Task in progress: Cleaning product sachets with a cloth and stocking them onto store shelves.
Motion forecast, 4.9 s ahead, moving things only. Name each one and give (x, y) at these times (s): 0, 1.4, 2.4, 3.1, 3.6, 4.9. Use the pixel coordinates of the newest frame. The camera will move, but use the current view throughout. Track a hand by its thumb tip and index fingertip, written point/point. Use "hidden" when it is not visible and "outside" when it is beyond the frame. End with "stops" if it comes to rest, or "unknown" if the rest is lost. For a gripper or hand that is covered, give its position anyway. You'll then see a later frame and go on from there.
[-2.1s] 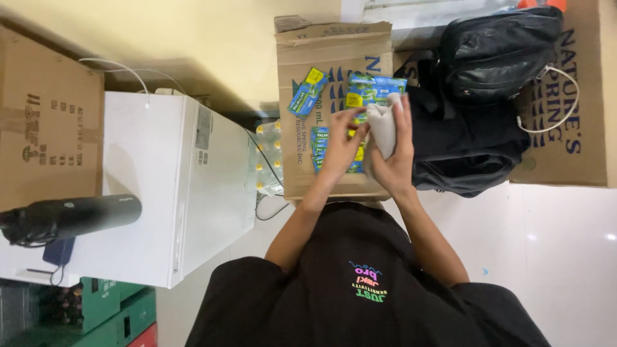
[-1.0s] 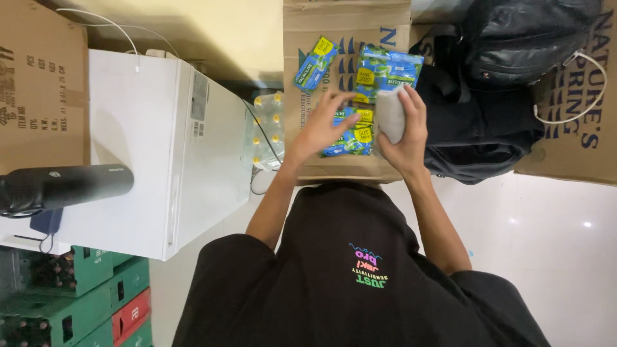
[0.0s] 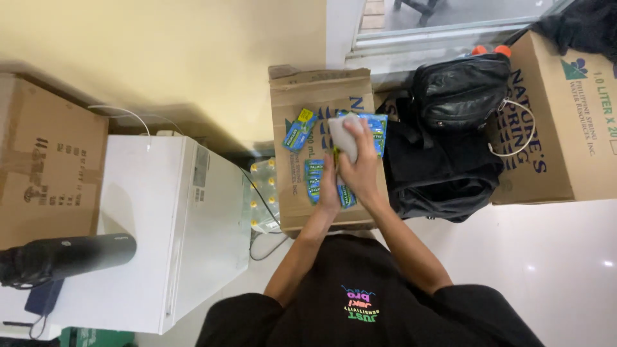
light grey cloth: (343, 137) (333, 151) (370, 173) (335, 132) (349, 123) (336, 194)
blue and yellow sachet: (343, 185) (324, 161) (301, 133) stops
blue and yellow sachet: hidden hidden (332, 191) (335, 171) (343, 163) (304, 131)
left hand: (319, 147)/(342, 143) (313, 140)/(330, 133) (338, 195)/(331, 179) (318, 147)/(340, 147) (341, 146)/(335, 142) (312, 121)/(317, 104)
right hand: (343, 156)/(341, 126) (337, 169)/(332, 141) (366, 184)/(372, 154) (340, 150)/(332, 125) (351, 140)/(348, 113) (336, 205)/(330, 175)

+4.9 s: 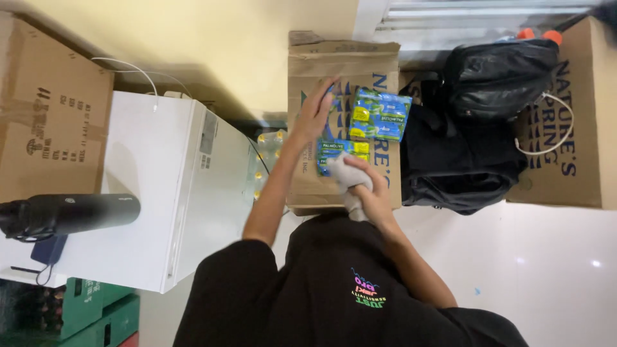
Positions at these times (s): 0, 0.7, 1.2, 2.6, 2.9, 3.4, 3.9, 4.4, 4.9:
light grey cloth: (350, 179) (389, 170) (378, 160) (375, 132) (351, 161) (397, 99) (400, 147) (391, 149) (371, 110)
blue and yellow sachet: hidden (348, 167) (337, 164) (376, 143) (346, 127) (353, 161) (320, 102) (324, 116) (324, 116)
blue and yellow sachet: hidden hidden hidden hidden hidden hidden (345, 161) (346, 166) (361, 167)
left hand: (333, 98)/(340, 79) (351, 163)/(352, 144) (341, 150)/(335, 134) (352, 113)/(367, 94) (328, 112)/(341, 99) (367, 145)/(369, 126) (339, 112)/(337, 93) (351, 170)/(346, 153) (345, 132)/(367, 125)
right hand: (349, 190)/(346, 159) (386, 180)/(393, 147) (375, 172)/(378, 141) (369, 143)/(383, 111) (348, 173)/(350, 140) (392, 114)/(407, 83) (397, 151)/(412, 124) (386, 156)/(400, 127) (368, 135)/(368, 106)

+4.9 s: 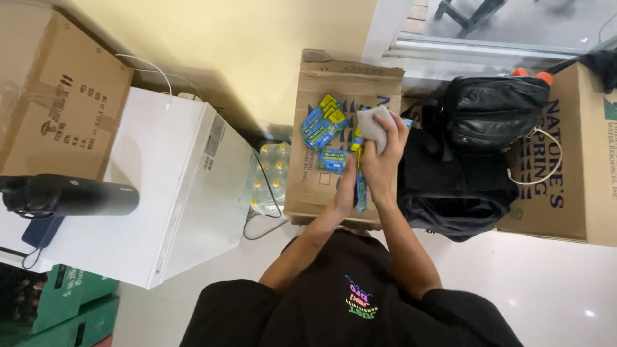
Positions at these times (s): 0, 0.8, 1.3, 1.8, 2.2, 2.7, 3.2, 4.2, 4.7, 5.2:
light grey cloth: (373, 127) (387, 139) (366, 165) (393, 130) (350, 186) (388, 189) (388, 183) (368, 153) (384, 130) (382, 127)
blue and yellow sachet: (360, 176) (362, 165) (366, 139) (381, 162) (326, 120) (325, 130) stops
blue and yellow sachet: hidden hidden hidden (345, 163) (345, 163) (345, 163) (349, 159) (356, 145) (361, 151) (361, 169)
left hand: (347, 146)/(368, 143) (365, 143)/(363, 137) (358, 130)/(361, 109) (383, 166)/(376, 134) (338, 117)/(338, 98) (344, 165)/(346, 145) (349, 168)/(342, 161) (340, 143)/(361, 136) (352, 131)/(354, 116) (347, 144)/(366, 135)
right hand: (368, 151)/(370, 124) (384, 150)/(398, 120) (362, 181)/(371, 151) (387, 149)/(399, 120) (347, 196)/(348, 167) (391, 192)/(401, 163) (389, 187)/(400, 160) (363, 171)/(363, 146) (377, 147)/(389, 117) (374, 146)/(372, 123)

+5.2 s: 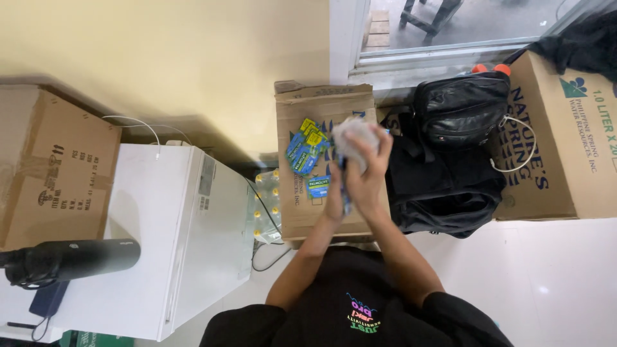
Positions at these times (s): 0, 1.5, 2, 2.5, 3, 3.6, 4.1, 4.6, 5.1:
light grey cloth: (354, 141) (376, 186) (350, 161) (350, 132) (303, 197) (316, 200) (359, 188) (349, 185) (356, 198)
blue and yellow sachet: (343, 183) (306, 156) stops
blue and yellow sachet: (322, 186) (348, 187) (351, 187) (305, 187) (275, 162) (297, 162) (308, 153) (314, 154) (314, 168)
left hand: (327, 161)/(344, 149) (342, 178)/(320, 166) (321, 164)/(341, 160) (322, 170)/(329, 166) (291, 162)/(297, 141) (322, 159)/(319, 134) (321, 150)/(300, 120) (318, 161)/(298, 139) (307, 177)/(311, 158)
right hand: (351, 159)/(343, 139) (377, 200)/(370, 174) (347, 182)/(339, 160) (347, 149)/(348, 126) (304, 207)/(305, 186) (314, 210)/(317, 188) (359, 202)/(355, 181) (341, 205)/(337, 186) (322, 184)/(317, 151)

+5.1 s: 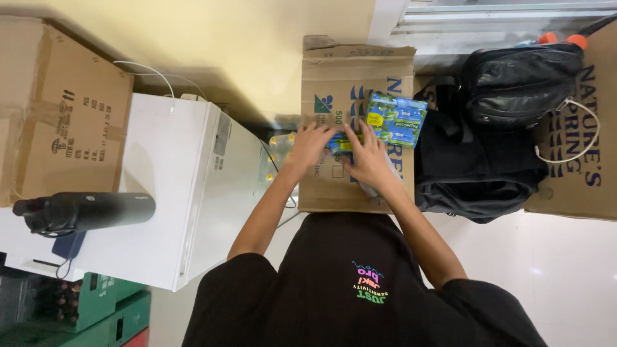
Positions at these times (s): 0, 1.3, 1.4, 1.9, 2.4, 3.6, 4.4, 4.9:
light grey cloth: (381, 179) (370, 172) (373, 175) (393, 183) (438, 187) (384, 196) (367, 197) (356, 175)
long strip of blue sachets: (395, 120) (395, 120) (398, 122) (395, 125) (439, 117) (390, 155) (388, 142) (387, 145)
blue and yellow sachet: (338, 144) (325, 151) stops
left hand: (329, 152)/(336, 131) (381, 134)/(386, 105) (391, 135)/(400, 99) (387, 134)/(392, 116) (419, 117)/(423, 106) (367, 186)/(355, 186) (345, 180)/(362, 179) (350, 180)/(359, 182)
right hand: (346, 161)/(345, 125) (361, 188)/(370, 162) (362, 190)/(371, 164) (385, 192)/(397, 169) (428, 192)/(445, 175) (381, 212)/(387, 189) (362, 198)/(364, 186) (354, 179)/(361, 170)

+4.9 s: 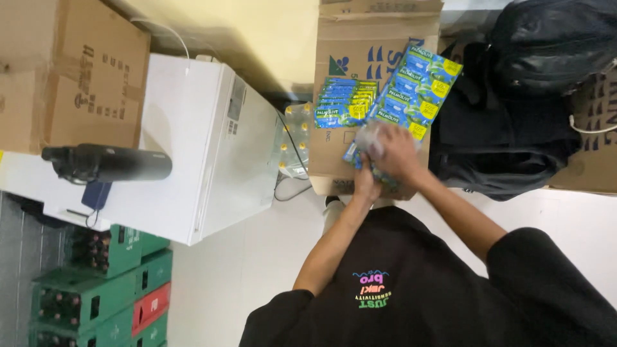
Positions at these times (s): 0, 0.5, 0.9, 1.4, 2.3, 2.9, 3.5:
light grey cloth: (371, 141) (427, 36) (392, 118) (436, 170) (450, 189) (392, 159) (404, 141)
long strip of blue sachets: (407, 111) (393, 118) (405, 119) (411, 118) stops
left hand: (365, 147)/(375, 150) (359, 155)/(369, 150) (363, 148)/(375, 147) (380, 136)/(381, 137) (387, 186)/(419, 173) (383, 176)/(382, 182) (378, 184)/(392, 162)
right hand: (368, 145)/(377, 136) (412, 39)/(425, 19) (392, 131)/(391, 111) (426, 171)/(439, 155) (449, 184)/(456, 181) (378, 172)/(385, 158) (397, 153)/(400, 138)

